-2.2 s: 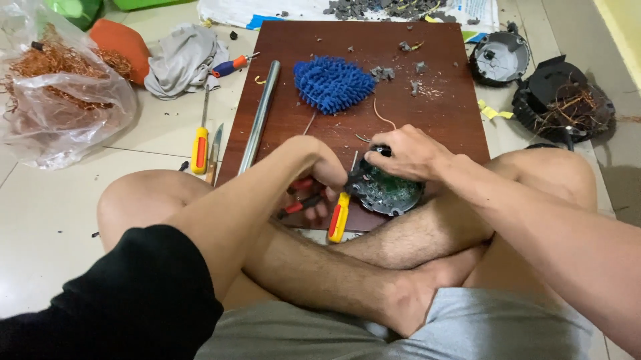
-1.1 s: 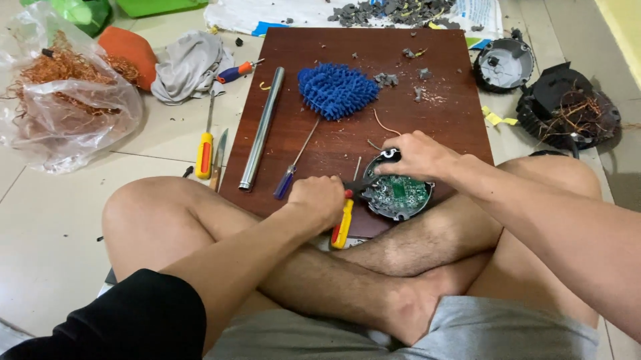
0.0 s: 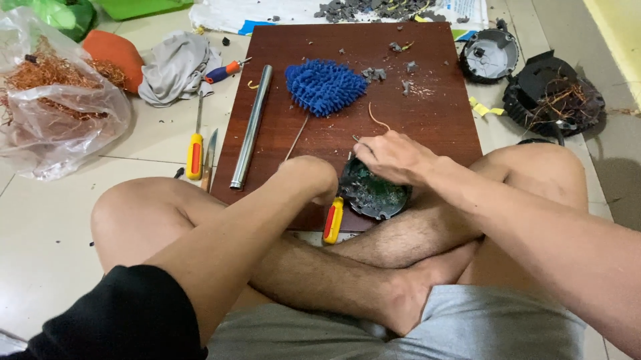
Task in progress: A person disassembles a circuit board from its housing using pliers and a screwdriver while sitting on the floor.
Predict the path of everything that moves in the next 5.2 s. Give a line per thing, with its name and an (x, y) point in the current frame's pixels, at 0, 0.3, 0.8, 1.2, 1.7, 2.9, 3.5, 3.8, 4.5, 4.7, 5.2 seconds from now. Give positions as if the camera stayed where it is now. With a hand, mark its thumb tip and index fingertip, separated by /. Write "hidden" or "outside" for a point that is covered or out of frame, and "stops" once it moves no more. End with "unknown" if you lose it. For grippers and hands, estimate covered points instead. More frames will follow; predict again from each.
red and black handled pliers: (337, 184) (336, 186) (335, 189) (330, 183) (332, 179) (336, 171) (325, 202) (333, 207) (328, 206) (331, 205) (334, 185)
round black housing with green circuit board: (376, 187) (377, 187) (382, 186) (384, 182) (390, 179) (386, 178) (382, 179) (385, 181) (387, 179) (384, 180) (381, 182)
left hand: (308, 201)/(301, 194) (317, 197)/(312, 191) (317, 202)/(314, 197) (319, 189)/(313, 183) (319, 183)/(318, 177) (327, 173)/(325, 162) (318, 200)/(320, 196) (325, 208)/(326, 203) (324, 206)/(318, 199) (324, 206)/(321, 201) (318, 185)/(324, 193)
right hand: (361, 148)/(367, 165) (361, 149)/(368, 169) (364, 165)/(371, 156) (367, 167)/(373, 154) (371, 159)/(381, 154) (387, 146)/(397, 126) (376, 191)/(374, 153) (363, 178)/(385, 137) (383, 171)/(389, 139) (376, 183)/(380, 165) (377, 185)/(375, 171)

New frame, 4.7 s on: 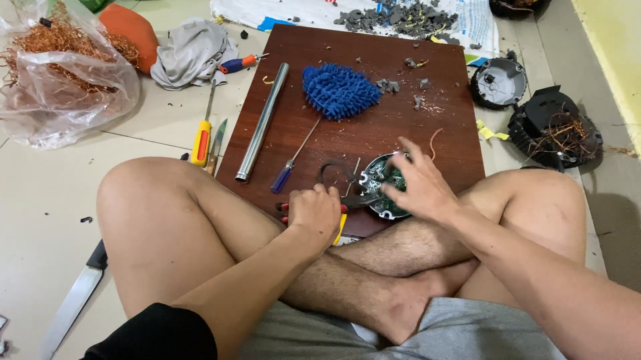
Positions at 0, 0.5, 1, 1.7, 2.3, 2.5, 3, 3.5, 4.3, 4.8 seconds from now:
red and black handled pliers: (335, 205) (342, 185) (361, 182) (331, 209) (362, 179) (364, 178) (354, 181) (348, 179) (345, 184) hidden
left hand: (328, 205)/(325, 199) (326, 183)/(331, 192) (336, 205)/(337, 200) (346, 203)/(344, 210) (348, 192)/(336, 188) (356, 194)/(339, 190) (338, 191)/(333, 187) (332, 188)/(325, 183) (332, 188)/(330, 178) (328, 204)/(322, 193)
right hand: (383, 187)/(389, 171) (383, 190)/(383, 176) (405, 169)/(402, 153) (398, 168)/(396, 145) (409, 161)/(411, 143) (405, 163)/(408, 143) (400, 160)/(405, 147) (389, 162)/(399, 149) (381, 175)/(393, 167) (380, 157)/(388, 158)

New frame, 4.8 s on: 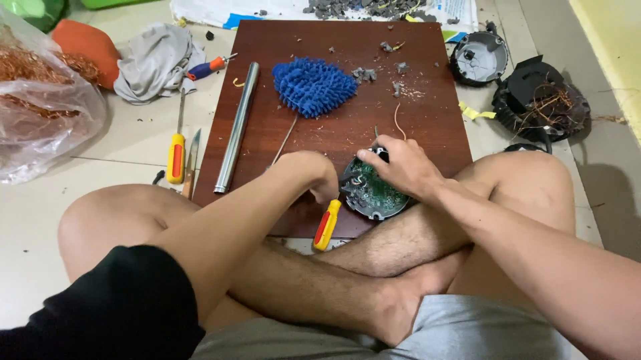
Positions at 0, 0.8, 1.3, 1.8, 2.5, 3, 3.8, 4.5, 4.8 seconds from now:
red and black handled pliers: hidden hidden hidden (330, 189) (328, 184) (306, 187) (274, 218) stops
round black housing with green circuit board: (375, 186) (373, 185) (379, 186) (379, 180) (387, 166) (388, 164) (383, 178) (374, 184) (372, 181)
left hand: (308, 210)/(303, 198) (321, 205)/(317, 203) (330, 218)/(325, 214) (315, 202)/(312, 193) (312, 192)/(317, 182) (321, 188)/(296, 176) (344, 184)/(338, 166) (354, 197)/(338, 196) (352, 203)/(336, 205)
right hand: (359, 156)/(368, 155) (353, 148)/(363, 156) (355, 150)/(362, 156) (370, 162)/(371, 147) (383, 148)/(394, 137) (399, 143)/(410, 151) (390, 138)/(394, 148) (368, 221)/(363, 149) (367, 221)/(360, 149)

